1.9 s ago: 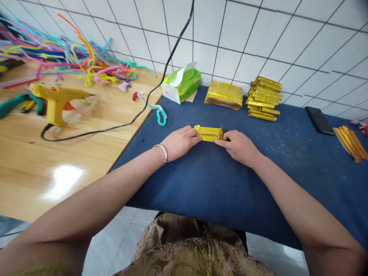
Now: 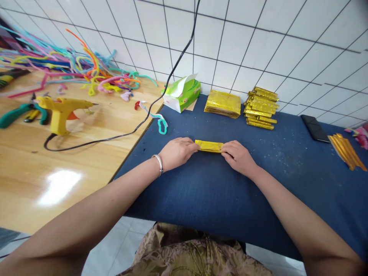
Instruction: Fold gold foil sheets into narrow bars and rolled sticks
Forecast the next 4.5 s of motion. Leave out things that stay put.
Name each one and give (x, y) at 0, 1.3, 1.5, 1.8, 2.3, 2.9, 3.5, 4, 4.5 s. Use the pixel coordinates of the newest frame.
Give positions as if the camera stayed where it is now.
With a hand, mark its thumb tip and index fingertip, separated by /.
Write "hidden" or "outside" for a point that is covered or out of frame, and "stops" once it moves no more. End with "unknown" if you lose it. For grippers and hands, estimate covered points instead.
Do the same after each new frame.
folded gold foil sheet: (209, 146) (210, 146) (210, 147) (209, 147) (211, 147) (225, 129) (224, 131) (224, 131) (221, 133)
left hand: (196, 151)/(199, 149) (197, 142)/(197, 145) (197, 143)/(196, 144) (198, 145)/(196, 145) (198, 145)/(197, 144) (215, 127)/(214, 122) (214, 127)/(214, 127) (212, 128)/(212, 128) (210, 127)/(210, 128)
right hand: (225, 153)/(220, 153) (224, 145)/(221, 147) (223, 145)/(221, 147) (223, 146)/(222, 145) (224, 147)/(220, 145) (241, 135)/(235, 132) (238, 135)/(233, 133) (236, 135)/(234, 134) (232, 139)/(231, 139)

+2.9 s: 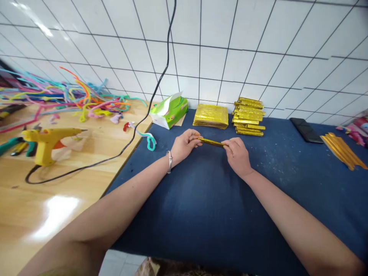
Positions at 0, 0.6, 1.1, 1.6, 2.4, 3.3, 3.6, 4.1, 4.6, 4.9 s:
folded gold foil sheet: (211, 142) (209, 144) (209, 144) (207, 146) (206, 147) (211, 156) (210, 156) (211, 157) (210, 157) (207, 153)
left hand: (200, 140)/(199, 136) (199, 141)/(200, 140) (198, 142)/(198, 142) (195, 141)/(196, 142) (193, 144)/(195, 144) (206, 157)/(206, 156) (205, 156)/(206, 157) (203, 158)/(205, 159) (205, 158)/(206, 158) (200, 152)/(199, 153)
right hand: (227, 146)/(221, 144) (224, 146)/(219, 144) (222, 147)/(220, 146) (218, 151)/(218, 151) (217, 154)/(217, 153) (212, 162)/(214, 159) (212, 161)/(214, 158) (212, 160)/(214, 161) (211, 159)/(210, 160) (216, 155)/(215, 156)

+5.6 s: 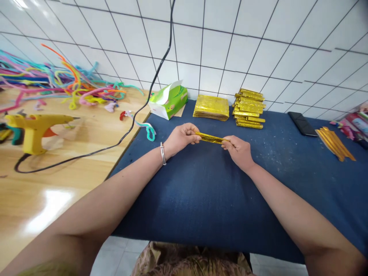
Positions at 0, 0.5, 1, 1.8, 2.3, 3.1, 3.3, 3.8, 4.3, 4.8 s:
folded gold foil sheet: (209, 138) (207, 141) (205, 146) (209, 147) (209, 148) (203, 150) (204, 147) (204, 147) (201, 147) (205, 146)
left hand: (202, 138)/(199, 134) (196, 137)/(196, 139) (192, 147)/(195, 148) (199, 150)/(200, 152) (205, 163)/(204, 152) (203, 165)/(203, 150) (204, 164)/(203, 149) (204, 163)/(204, 148) stops
right hand: (225, 142)/(222, 143) (221, 145)/(217, 143) (222, 151)/(217, 149) (220, 154)/(219, 156) (215, 157)/(216, 155) (205, 162)/(209, 147) (206, 161)/(209, 146) (206, 160)/(210, 145) (206, 160)/(202, 145) (209, 158)/(211, 144)

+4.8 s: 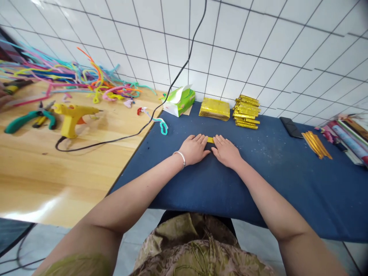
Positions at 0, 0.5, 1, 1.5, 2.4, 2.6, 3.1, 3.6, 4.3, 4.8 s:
left hand: (210, 151)/(208, 139) (211, 151)/(209, 139) (207, 149)/(209, 137) (207, 150)/(208, 139) (208, 149)/(209, 138) (208, 150)/(208, 139) (210, 149)/(211, 137) (205, 148)/(208, 136) (199, 139)/(202, 139) (201, 136)/(202, 137)
right hand: (213, 149)/(214, 139) (214, 147)/(217, 136) (201, 142)/(201, 132) (212, 151)/(214, 138) (206, 146)/(207, 135) (214, 148)/(214, 138) (217, 148)/(217, 138) (206, 148)/(208, 134) (223, 145)/(219, 138) (223, 142)/(220, 140)

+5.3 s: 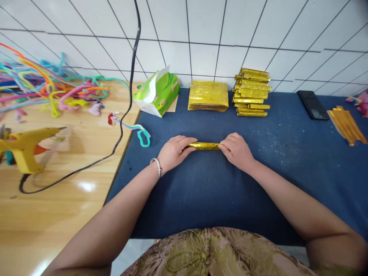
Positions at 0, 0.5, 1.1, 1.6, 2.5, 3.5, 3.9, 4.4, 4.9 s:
folded gold foil sheet: (205, 146) (204, 146) (205, 148) (205, 147) (204, 145) (205, 145) (205, 143) (204, 137) (204, 135)
left hand: (194, 148)/(196, 142) (192, 146)/(190, 146) (190, 151)/(191, 152) (191, 151)/(191, 151) (190, 148)/(190, 148) (191, 147)/(190, 147) (194, 151)/(200, 151) (198, 146)/(200, 145) (201, 151)/(202, 144)
right hand: (220, 146)/(221, 148) (221, 147)/(219, 145) (221, 153)/(218, 154) (219, 151)/(218, 153) (219, 148)/(223, 152) (220, 148)/(223, 150) (220, 147)/(222, 148) (219, 139)/(218, 139) (206, 153)/(202, 141)

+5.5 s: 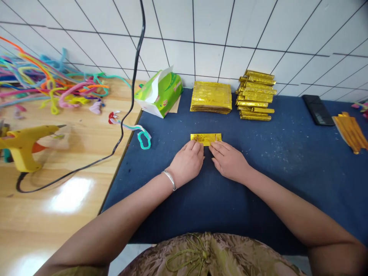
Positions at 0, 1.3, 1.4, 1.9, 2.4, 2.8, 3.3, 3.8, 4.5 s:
folded gold foil sheet: (206, 140) (206, 140) (206, 140) (206, 140) (208, 140) (209, 144) (213, 150) (215, 147) (209, 142)
left hand: (205, 157)/(205, 146) (206, 159)/(202, 146) (205, 159)/(202, 146) (207, 157)/(203, 144) (206, 154)/(202, 141) (207, 150)/(207, 139) (210, 156)/(214, 151) (209, 159)/(213, 151) (197, 149)/(197, 144)
right hand: (214, 159)/(208, 148) (218, 156)/(216, 145) (218, 156)/(216, 145) (213, 155)/(213, 143) (216, 161)/(214, 155) (208, 175)/(207, 172) (217, 152)/(214, 136) (221, 147)/(218, 133) (226, 146)/(219, 138)

